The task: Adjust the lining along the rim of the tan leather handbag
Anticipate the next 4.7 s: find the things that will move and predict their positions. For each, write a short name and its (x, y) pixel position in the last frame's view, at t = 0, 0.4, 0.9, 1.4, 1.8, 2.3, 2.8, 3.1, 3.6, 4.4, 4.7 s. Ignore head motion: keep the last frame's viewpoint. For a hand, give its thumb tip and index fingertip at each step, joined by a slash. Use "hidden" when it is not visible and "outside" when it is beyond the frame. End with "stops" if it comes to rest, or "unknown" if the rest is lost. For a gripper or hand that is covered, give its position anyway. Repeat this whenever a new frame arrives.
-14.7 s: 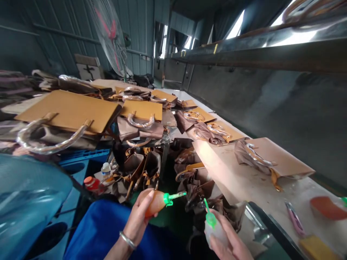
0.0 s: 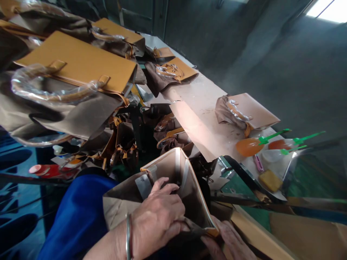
tan leather handbag with brown lining: (165, 194) (166, 198) (172, 210) (175, 204) (170, 224) (152, 219) (143, 220) (145, 226) (144, 229) (142, 233) (143, 235)
left hand: (187, 229)/(183, 225) (190, 210)/(177, 220) (195, 211)/(181, 207) (184, 216)/(173, 222) (181, 220)/(172, 227) (173, 207)/(169, 222) (168, 206)/(163, 221) (165, 209)/(155, 222) (163, 197)/(155, 207) (161, 198)/(152, 207) (160, 196)/(152, 201)

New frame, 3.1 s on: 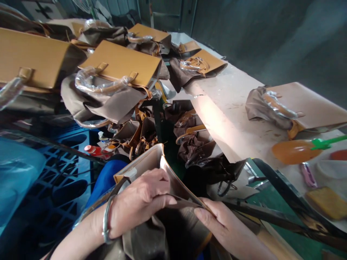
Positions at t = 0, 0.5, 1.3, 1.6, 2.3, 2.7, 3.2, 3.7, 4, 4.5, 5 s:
tan leather handbag with brown lining: (157, 208) (156, 211) (155, 214) (155, 216) (152, 213) (154, 210) (155, 211) (156, 210) (157, 203) (164, 192) (163, 203)
left hand: (177, 197)/(166, 207) (176, 187)/(169, 195) (174, 188)/(165, 194) (174, 185)/(166, 189) (165, 183)/(160, 186) (168, 178)/(162, 180) (168, 178)/(162, 180) (170, 179)/(164, 183) (167, 186)/(167, 189) (159, 193)/(163, 198) (164, 180)/(162, 186)
right hand: (195, 207)/(190, 217) (193, 210)/(184, 209) (192, 205)/(194, 219) (191, 206)/(194, 220) (193, 205)/(196, 220) (193, 206)/(194, 220) (193, 203)/(190, 213) (189, 203)/(188, 190) (167, 185)/(166, 192) (177, 184)/(180, 194) (182, 190)/(186, 200)

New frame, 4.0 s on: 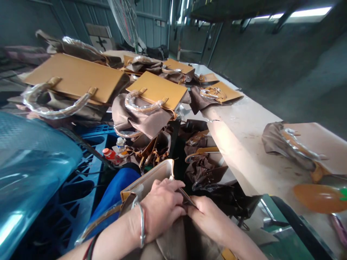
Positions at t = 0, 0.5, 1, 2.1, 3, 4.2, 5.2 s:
tan leather handbag with brown lining: (171, 220) (178, 210) (177, 222) (176, 226) (173, 227) (182, 209) (183, 209)
left hand: (182, 204)/(181, 208) (175, 210)/(177, 217) (181, 198)/(178, 203) (186, 187)/(183, 190) (187, 191)/(188, 191) (158, 194)/(165, 176) (179, 192)/(178, 191)
right hand: (182, 204)/(180, 211) (191, 204)/(192, 216) (196, 212)/(199, 224) (195, 219)/(198, 231) (197, 223)/(198, 236) (208, 204)/(207, 218) (217, 211)/(215, 194)

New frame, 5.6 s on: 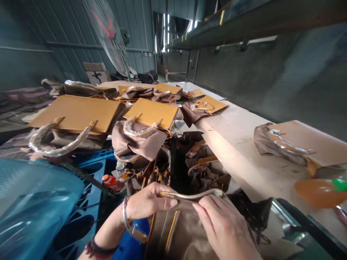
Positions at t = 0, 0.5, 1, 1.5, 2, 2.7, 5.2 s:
tan leather handbag with brown lining: (185, 227) (185, 232) (186, 231) (187, 229) (191, 232) (195, 233) (190, 195)
left hand: (178, 204)/(179, 209) (173, 197)/(173, 198) (174, 197)/(173, 200) (174, 196)/(174, 202) (175, 197)/(174, 204) (175, 198)/(174, 202) (190, 196)/(188, 206)
right hand: (201, 205)/(203, 217) (191, 193)/(194, 203) (190, 191)/(193, 200) (188, 189)/(191, 198) (189, 192)/(193, 199) (194, 189)/(197, 193) (197, 193)/(193, 193)

